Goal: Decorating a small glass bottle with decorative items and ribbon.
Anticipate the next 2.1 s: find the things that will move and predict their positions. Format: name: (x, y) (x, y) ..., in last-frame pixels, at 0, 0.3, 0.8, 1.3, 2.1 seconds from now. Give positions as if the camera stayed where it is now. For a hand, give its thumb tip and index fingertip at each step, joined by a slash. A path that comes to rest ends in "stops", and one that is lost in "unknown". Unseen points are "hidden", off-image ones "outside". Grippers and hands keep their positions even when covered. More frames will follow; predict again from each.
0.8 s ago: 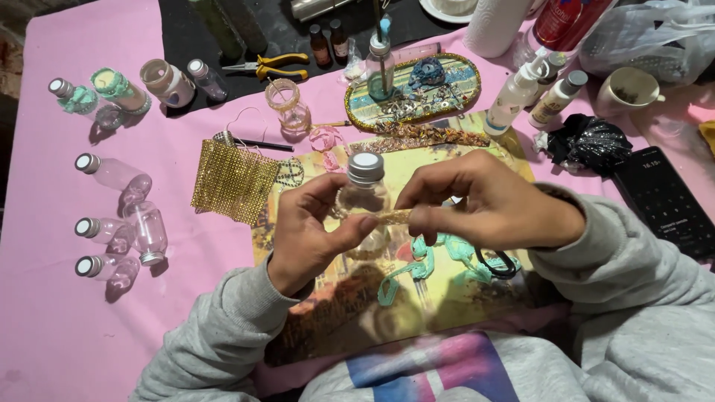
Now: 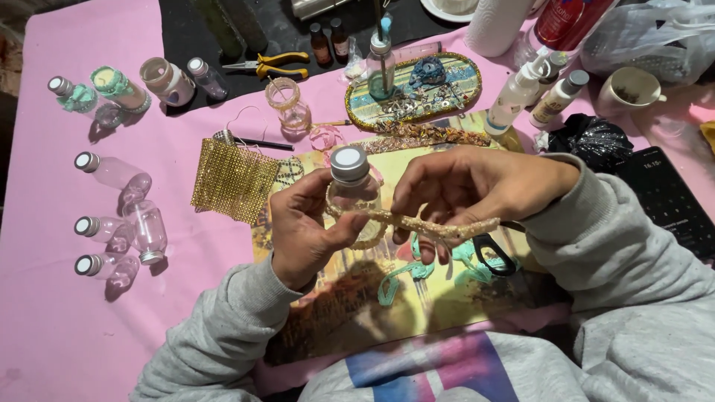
small clear bottle with silver cap: (353, 199) (344, 187) (350, 205) (339, 212) (362, 240)
gold glitter ribbon strip: (409, 223) (398, 198) (404, 211) (385, 224) (425, 229)
white adhesive backing strip: hidden (402, 221) (420, 191) (436, 164) hidden
left hand: (366, 217)/(362, 176) (350, 198)/(352, 170) (361, 224)/(357, 181) (353, 241)/(351, 188) (375, 264)/(347, 202)
right hand: (447, 233)/(393, 209) (405, 247)/(377, 188) (408, 202)/(398, 199) (444, 136)/(435, 147) (441, 160)/(431, 150)

